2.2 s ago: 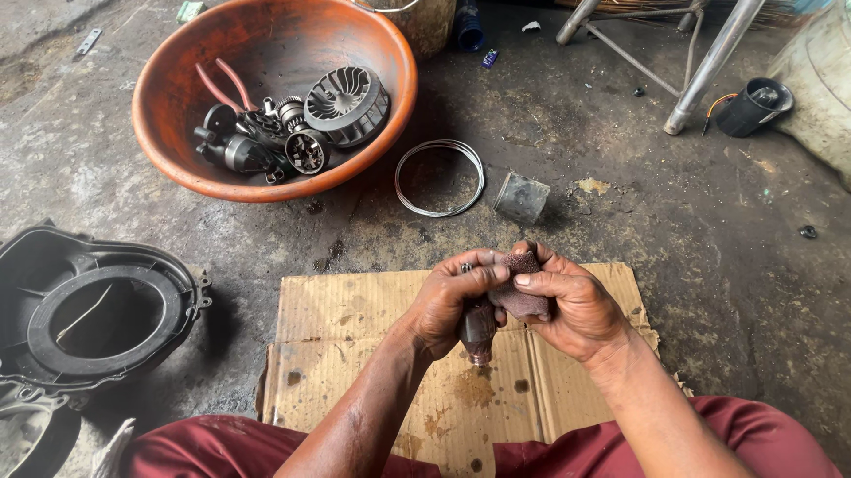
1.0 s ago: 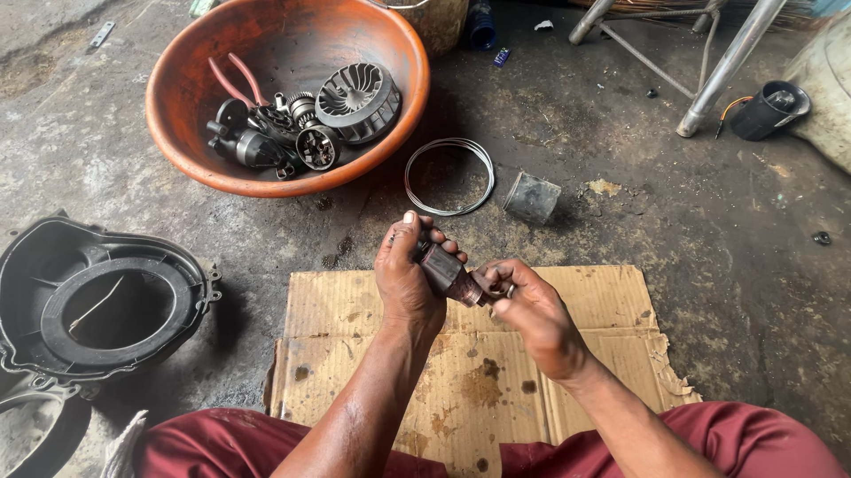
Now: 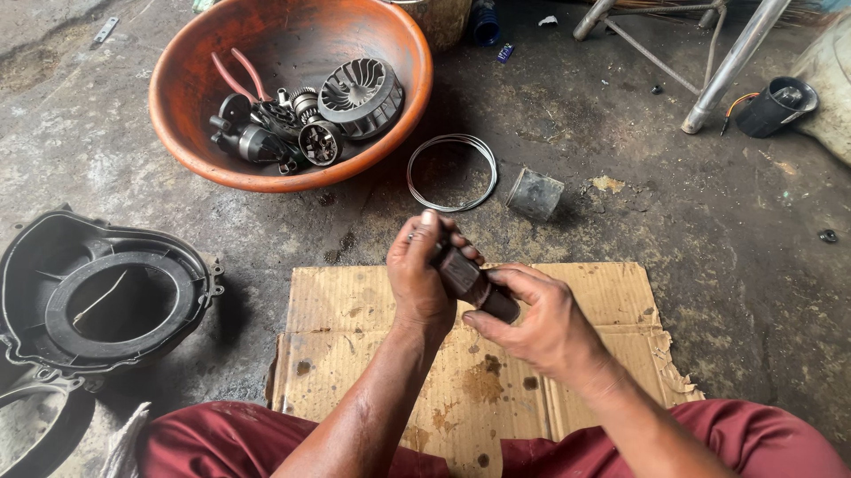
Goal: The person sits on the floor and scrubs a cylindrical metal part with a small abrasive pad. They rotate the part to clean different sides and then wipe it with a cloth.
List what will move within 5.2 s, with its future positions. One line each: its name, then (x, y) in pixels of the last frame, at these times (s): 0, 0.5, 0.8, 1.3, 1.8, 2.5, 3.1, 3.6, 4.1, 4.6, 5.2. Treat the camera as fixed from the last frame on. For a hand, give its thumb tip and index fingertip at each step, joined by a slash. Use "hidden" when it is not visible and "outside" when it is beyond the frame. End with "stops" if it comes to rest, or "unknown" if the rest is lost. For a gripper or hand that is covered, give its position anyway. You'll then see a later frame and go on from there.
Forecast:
cylindrical metal motor armature: (461, 274) (466, 277) (481, 281) (486, 286) (491, 284) (493, 273) (495, 317) (484, 347) (484, 287) (490, 281) (491, 282)
dark brown abrasive pad: (500, 305) (499, 308) (501, 305) hidden hidden hidden (489, 389) (505, 446) hidden hidden hidden
left hand: (428, 215)/(445, 229) (436, 220)/(450, 236) (451, 232)/(466, 241) (465, 223)/(479, 234) (479, 230)/(489, 236) (494, 236)/(493, 249) (507, 253)/(515, 276) (502, 278)/(482, 320) (465, 230)/(479, 262) (470, 226)/(475, 247) (476, 229)/(487, 247)
right hand: (469, 319)/(482, 292) (467, 332)/(491, 304) (483, 306)/(491, 288) (488, 306)/(495, 310) (488, 313)/(496, 319) (493, 313)/(495, 319) (471, 373)/(479, 382) (485, 396)/(496, 411) (485, 309)/(502, 314) (502, 296)/(504, 302) (496, 310)/(505, 316)

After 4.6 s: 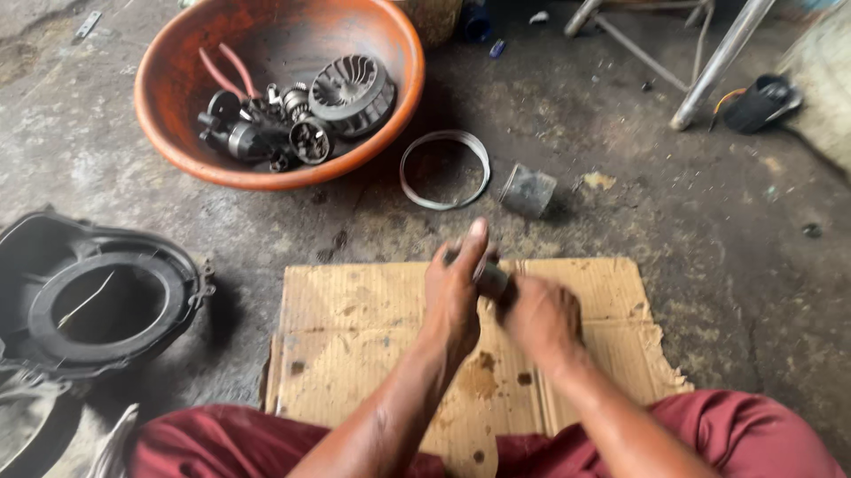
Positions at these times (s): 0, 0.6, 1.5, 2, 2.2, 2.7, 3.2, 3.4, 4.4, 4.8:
cylindrical metal motor armature: (491, 279) (492, 280) (480, 286) (478, 289) (487, 297) (480, 298) (485, 281) (480, 293) (482, 298) (483, 317)
dark brown abrasive pad: hidden hidden hidden hidden (489, 355) hidden hidden hidden hidden (511, 391)
left hand: (472, 224)/(476, 245) (478, 227)/(488, 245) (456, 219)/(470, 249) (456, 229)/(468, 251) (477, 227)/(483, 268) (437, 222)/(466, 260) (435, 222)/(476, 248) (457, 232)/(470, 263) (466, 244)/(478, 268) (477, 242)/(485, 279)
right hand: (501, 295)/(503, 300) (496, 308)/(505, 315) (487, 320)/(494, 322) (503, 310)/(502, 304) (471, 347)/(486, 355) (500, 307)/(500, 302) (497, 305)/(497, 301) (480, 323)/(490, 325) (488, 333)/(497, 333) (472, 370)/(492, 389)

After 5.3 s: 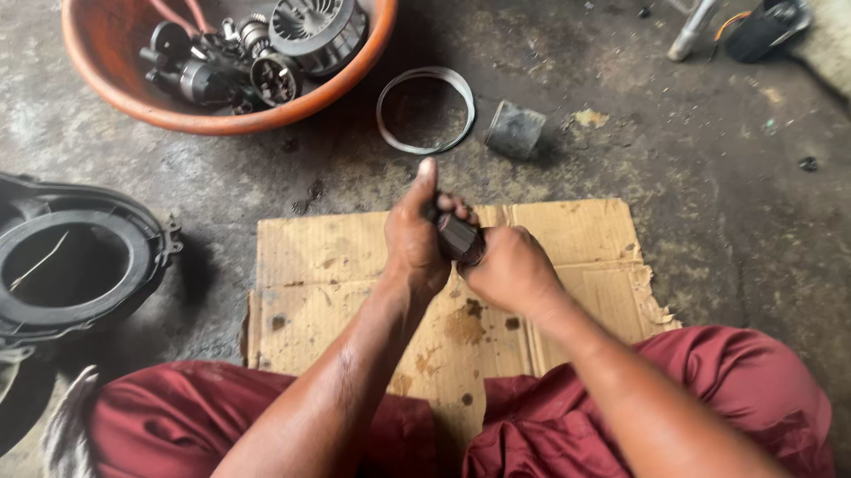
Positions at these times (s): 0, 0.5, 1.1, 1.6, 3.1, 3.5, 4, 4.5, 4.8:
cylindrical metal motor armature: (457, 235) (455, 236) (454, 233) (467, 228) (466, 231) (460, 235) (460, 261) (465, 269) (422, 211)
dark brown abrasive pad: hidden hidden hidden hidden hidden hidden (480, 335) (505, 358) (503, 261)
left hand: (427, 166)/(443, 202) (432, 166)/(445, 189) (429, 167)/(440, 194) (449, 158)/(465, 183) (441, 159)/(448, 190) (447, 170)/(447, 188) (466, 179)/(473, 208) (470, 190)/(464, 236) (385, 155)/(401, 178)
right hand: (470, 266)/(474, 259) (485, 247)/(482, 243) (488, 248)/(483, 246) (478, 264)/(490, 254) (470, 253)/(481, 253) (489, 267)/(484, 257) (448, 311)/(463, 321) (472, 327)/(477, 338) (487, 294)/(490, 256)

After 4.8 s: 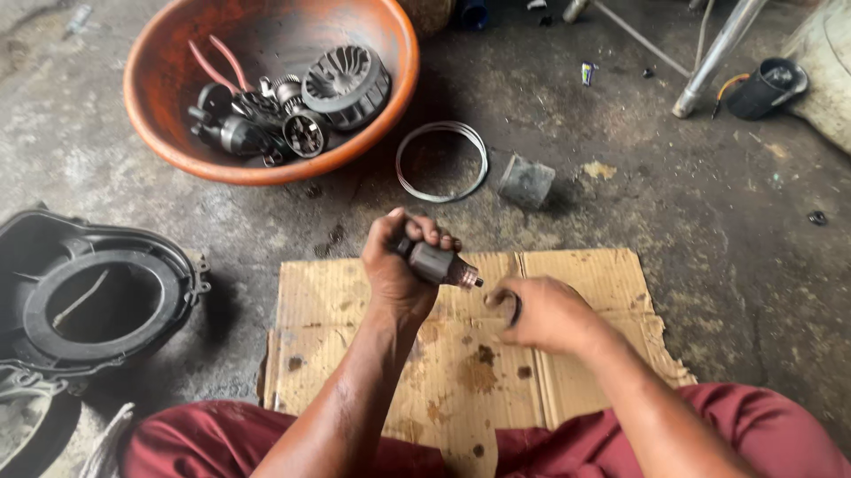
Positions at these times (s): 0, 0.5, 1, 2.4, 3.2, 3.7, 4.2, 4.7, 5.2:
cylindrical metal motor armature: (433, 263) (435, 262) (438, 263) (442, 266) (450, 251) (498, 238) (539, 255) (497, 240) (521, 244)
dark brown abrasive pad: (512, 308) (491, 327) stops
light grey cloth rag: (106, 443) (106, 443) (106, 443) (626, 256) (710, 325) (609, 322) (646, 331) (610, 321) (698, 310)
left hand: (400, 211)/(414, 232) (395, 219)/(410, 232) (400, 228)/(415, 237) (402, 252)/(422, 241) (413, 228)/(431, 223) (466, 207)/(508, 231) (564, 285)/(556, 225) (506, 220)/(514, 233) (545, 264)/(530, 225)
right hand: (495, 341)/(498, 303) (479, 303)/(476, 257) outside (669, 212)/(639, 195) (623, 277)/(614, 242) (533, 290)/(528, 258) (572, 273)/(573, 237) (596, 263)/(602, 223) (602, 283)/(609, 239)

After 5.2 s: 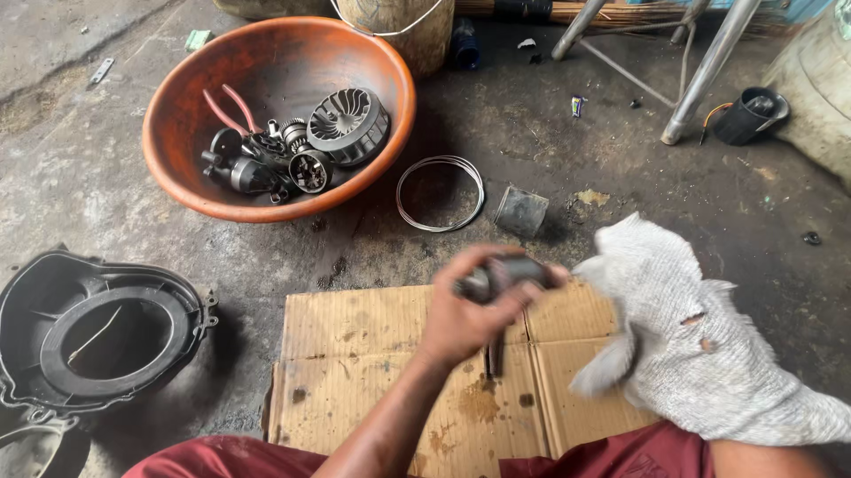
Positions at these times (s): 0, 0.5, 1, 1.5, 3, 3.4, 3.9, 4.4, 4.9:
cylindrical metal motor armature: (513, 276) (440, 259) (440, 261) (432, 263) (458, 274) (466, 281) (466, 280) (459, 280) (458, 285)
dark brown abrasive pad: (492, 358) (492, 358) (492, 358) (496, 288) (504, 268) (498, 285) (501, 283) (497, 288) (500, 293)
light grey cloth rag: (685, 339) (627, 343) (588, 323) stops
left hand: (536, 296)/(522, 258) (435, 232)/(444, 251) (427, 238)/(434, 254) (415, 236)/(428, 256) (455, 251)/(454, 265) (463, 257)/(462, 269) (464, 255)/(464, 267) (455, 253)/(462, 262) (455, 260)/(462, 266)
right hand: (597, 312)/(601, 269) (626, 295)/(629, 270) (517, 339)/(499, 327) (505, 306)/(504, 292) (508, 294)/(504, 282) (492, 312)/(499, 285) (501, 294)/(506, 281) (495, 298)/(507, 291) (495, 304)/(507, 293)

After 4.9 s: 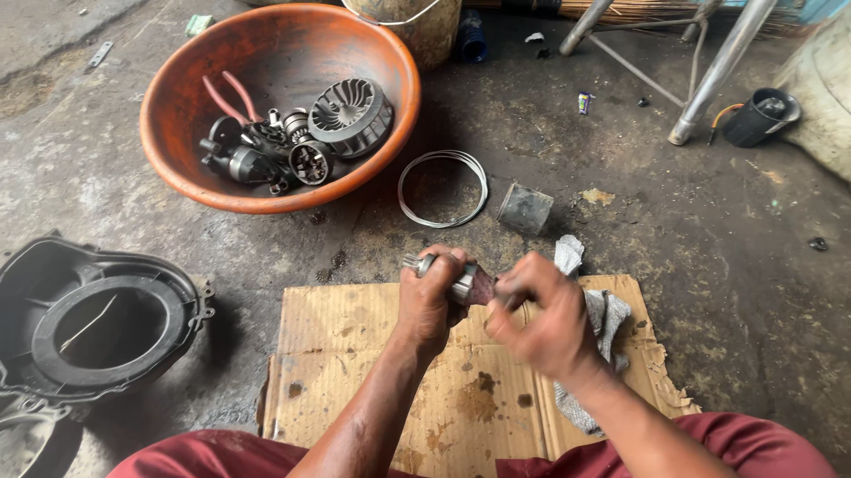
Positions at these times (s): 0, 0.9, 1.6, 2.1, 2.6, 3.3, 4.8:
dark brown abrasive pad: (508, 297) (501, 305) (502, 303) (498, 301) (499, 308) (510, 295) (508, 320)
right hand: (500, 301)/(512, 290) (493, 306)/(504, 300) (489, 306)/(503, 301) (487, 306)/(502, 304) (492, 305)/(502, 296) stops

